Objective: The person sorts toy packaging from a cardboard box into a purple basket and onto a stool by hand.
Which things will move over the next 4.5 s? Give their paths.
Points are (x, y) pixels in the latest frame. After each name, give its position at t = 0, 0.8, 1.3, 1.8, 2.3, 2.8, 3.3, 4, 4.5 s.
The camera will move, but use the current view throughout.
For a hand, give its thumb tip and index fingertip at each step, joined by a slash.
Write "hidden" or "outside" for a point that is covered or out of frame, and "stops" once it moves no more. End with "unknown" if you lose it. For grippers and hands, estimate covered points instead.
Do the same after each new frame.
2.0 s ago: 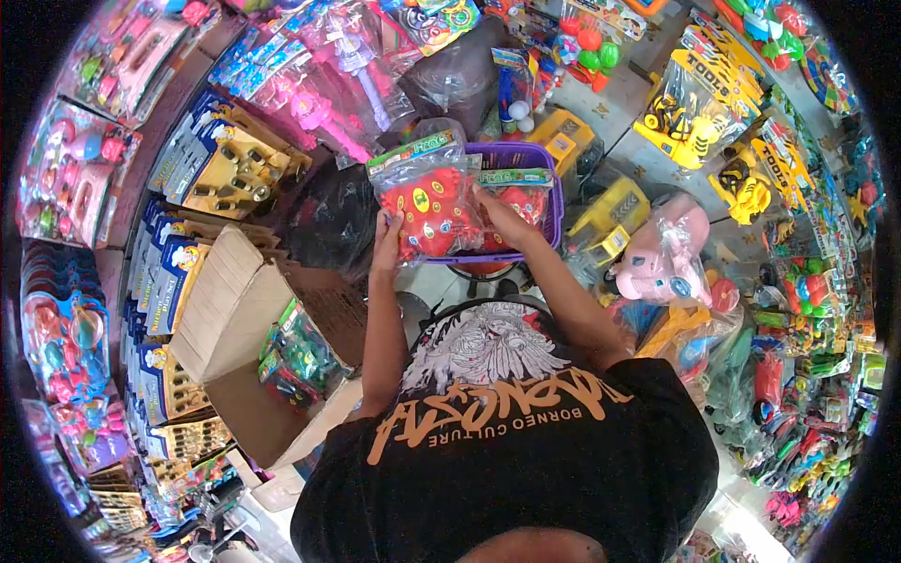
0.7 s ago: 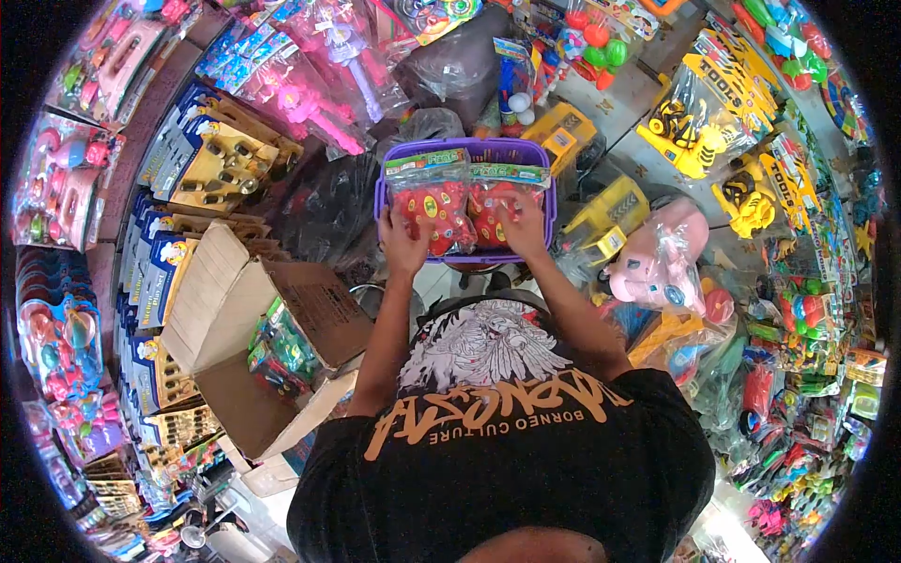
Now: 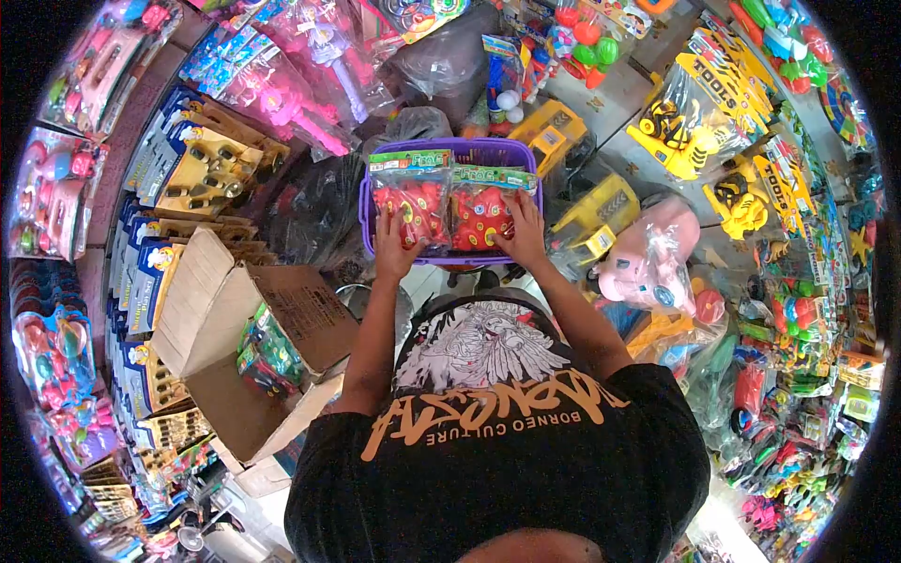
green frog toy pack: hidden hidden hidden (297, 317) (297, 317) (299, 321) (301, 315) (256, 328) (212, 370)
left hand: (427, 242)/(404, 208) (410, 263)/(390, 248) (437, 374)/(435, 370) (432, 422)/(432, 416) (326, 459)/(323, 447) (265, 356)/(267, 348) (274, 334)/(280, 331) (210, 357)/(228, 346) (195, 410)/(193, 392)
right hand: (494, 237)/(506, 196) (491, 270)/(501, 253) (490, 332)/(483, 331) (471, 375)/(475, 372) (324, 427)/(332, 426) (267, 343)/(275, 328) (278, 322)/(287, 304) (247, 362)/(248, 342) (210, 368)/(210, 358)

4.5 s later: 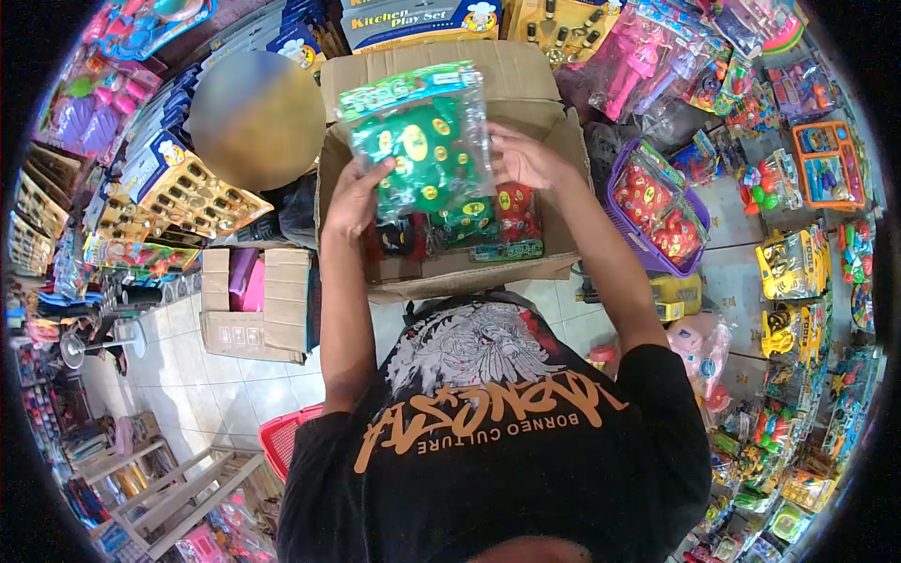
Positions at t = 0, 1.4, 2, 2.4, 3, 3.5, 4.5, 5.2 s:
green frog toy pack: (420, 149) (340, 186) (397, 180) (482, 155) hidden hidden (635, 185) (651, 190)
green frog toy pack: (463, 221) (490, 181) (490, 175) (548, 221) (670, 327) (675, 313) (687, 233) (689, 235)
left hand: (392, 158)/(395, 143) (316, 211)/(316, 194) (371, 199)/(378, 178) (503, 246)/(491, 192) (661, 323)/(648, 296) (665, 304)/(658, 287) (637, 167)/(630, 165) (660, 222)/(667, 189)
right hand: (497, 140)/(472, 133) (514, 184)/(505, 153) (552, 177)/(548, 152) (604, 240)/(603, 211) (688, 359)/(706, 339) (691, 338)/(703, 329) (696, 254)/(710, 247) (679, 246)/(703, 232)

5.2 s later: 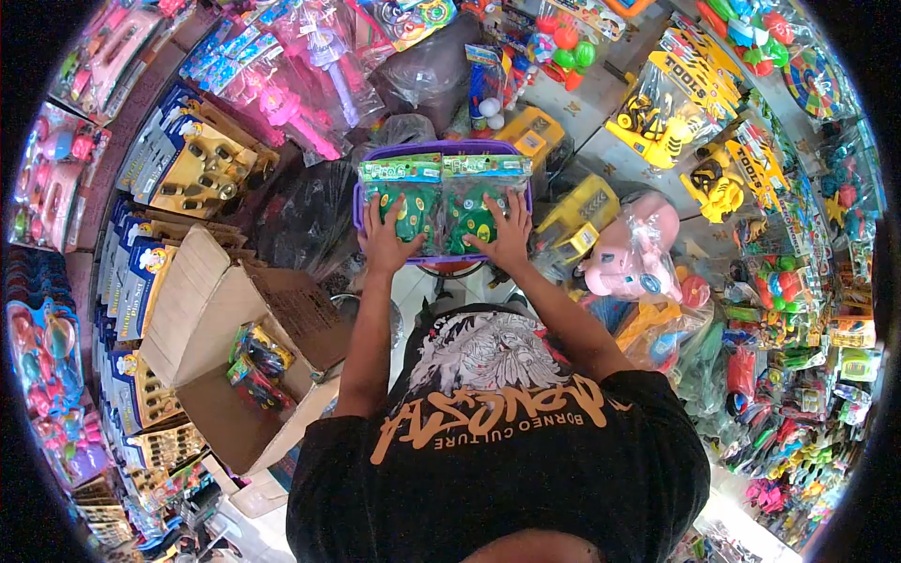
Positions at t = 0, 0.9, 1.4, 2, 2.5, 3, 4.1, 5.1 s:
red frog toy pack: (256, 381) (256, 381) (256, 381) (256, 381) (256, 381) (256, 381) (264, 387) (217, 389)
left hand: (423, 238)/(402, 199) (441, 306)/(441, 302) (421, 344)/(420, 348) (415, 395)/(415, 390) (391, 428)/(388, 421) (352, 441)/(353, 437) (249, 378)/(257, 381) (208, 404)/(213, 391)
right hand: (468, 238)/(488, 196) (490, 349)/(492, 337) (513, 332)/(510, 329) (501, 397)/(494, 391) (483, 404)/(483, 399) (419, 416)/(420, 408) (261, 378)/(271, 361) (211, 362)/(215, 351)

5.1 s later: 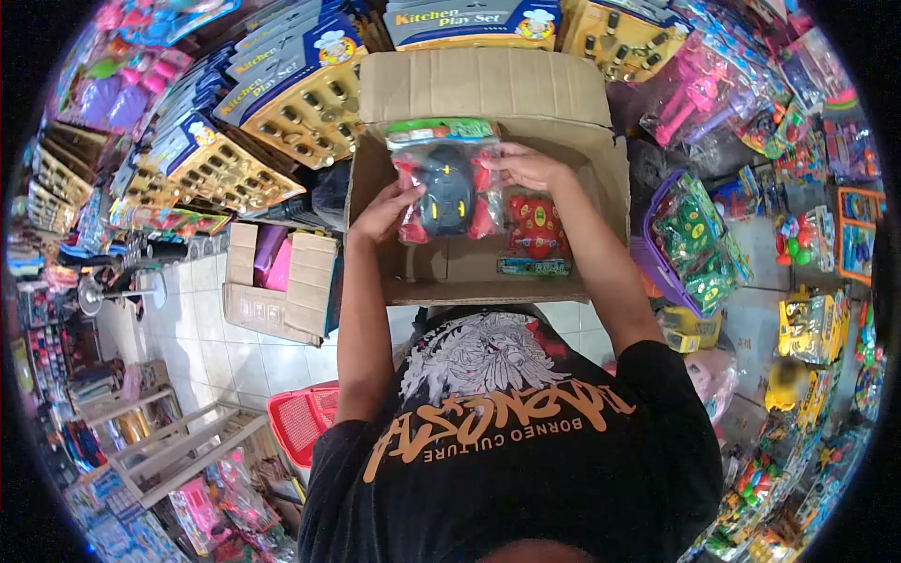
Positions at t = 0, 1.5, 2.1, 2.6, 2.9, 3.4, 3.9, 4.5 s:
red frog toy pack: (448, 186) (359, 206) (337, 238) (360, 247) (399, 262) (558, 340) (653, 392) (723, 339)
yellow frog toy pack: (474, 193) (474, 193) (468, 200) (475, 212) (471, 266) (614, 386) (659, 427) (718, 379)
left hand: (423, 187)/(428, 181) (336, 233)/(333, 217) (328, 268)/(330, 254) (367, 263)/(356, 231) (405, 273)/(401, 237) (538, 353)/(547, 314) (636, 400)/(642, 376) (713, 343)/(711, 330)
right hand: (485, 159)/(478, 153) (482, 194)/(504, 188) (472, 195)/(479, 190) (484, 222)/(502, 189) (487, 298)/(516, 250) (622, 407)/(684, 354) (661, 442)/(682, 420) (717, 400)/(724, 384)

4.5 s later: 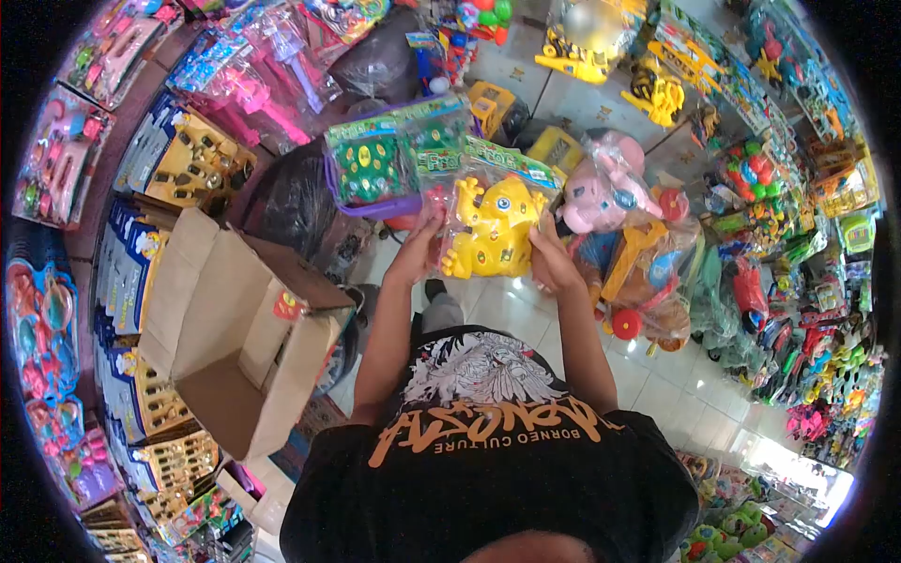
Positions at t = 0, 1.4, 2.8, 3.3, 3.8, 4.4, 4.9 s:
red frog toy pack: (438, 197) (339, 75) (355, 105) stops
yellow frog toy pack: (496, 220) (430, 44) (419, 96) stops
left hand: (438, 212)/(442, 198) (302, 87)/(308, 84) (328, 113)/(330, 112) (312, 114)/(310, 113) (382, 142)/(387, 145) (424, 314)/(415, 321) (430, 355)/(423, 354)
right hand: (524, 232)/(529, 203) (453, 52)/(455, 43) (450, 91)/(452, 87) (460, 73)/(462, 69) (447, 195)/(445, 189) (516, 278)/(514, 279) (519, 341)/(513, 337)

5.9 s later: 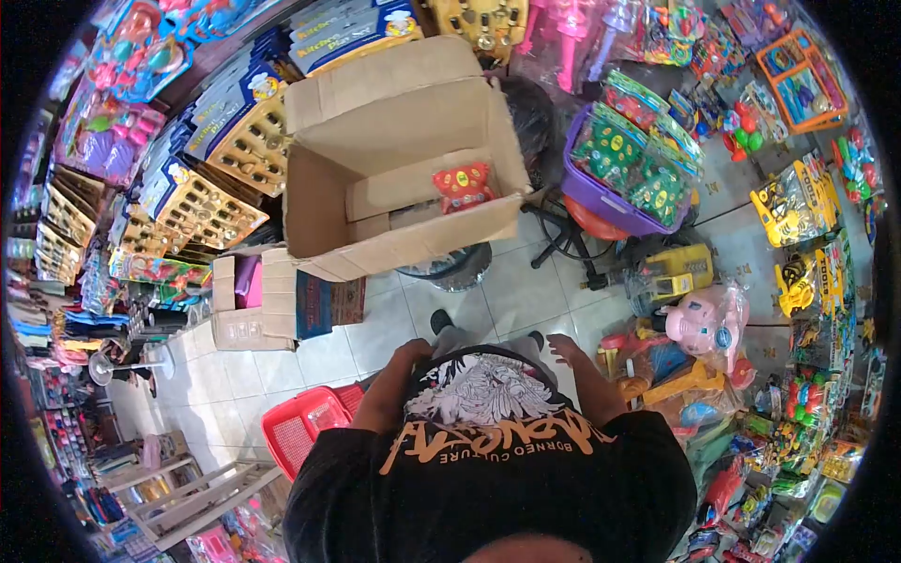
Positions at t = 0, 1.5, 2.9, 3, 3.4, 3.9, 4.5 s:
red frog toy pack: (463, 187) (458, 193) (407, 112) (417, 98) (497, 105) (670, 245) (676, 200)
left hand: (438, 351)/(427, 357) (447, 196)/(436, 199) (324, 147)/(361, 138) (336, 152)/(380, 140) (471, 143)/(471, 120) (643, 218)/(647, 211) (651, 186)/(648, 169)
right hand: (544, 338)/(545, 339) (445, 160)/(470, 157) (476, 91)/(472, 85) (491, 98)/(486, 89) (558, 168)/(561, 151) (709, 290)/(714, 274) (688, 230)/(693, 227)

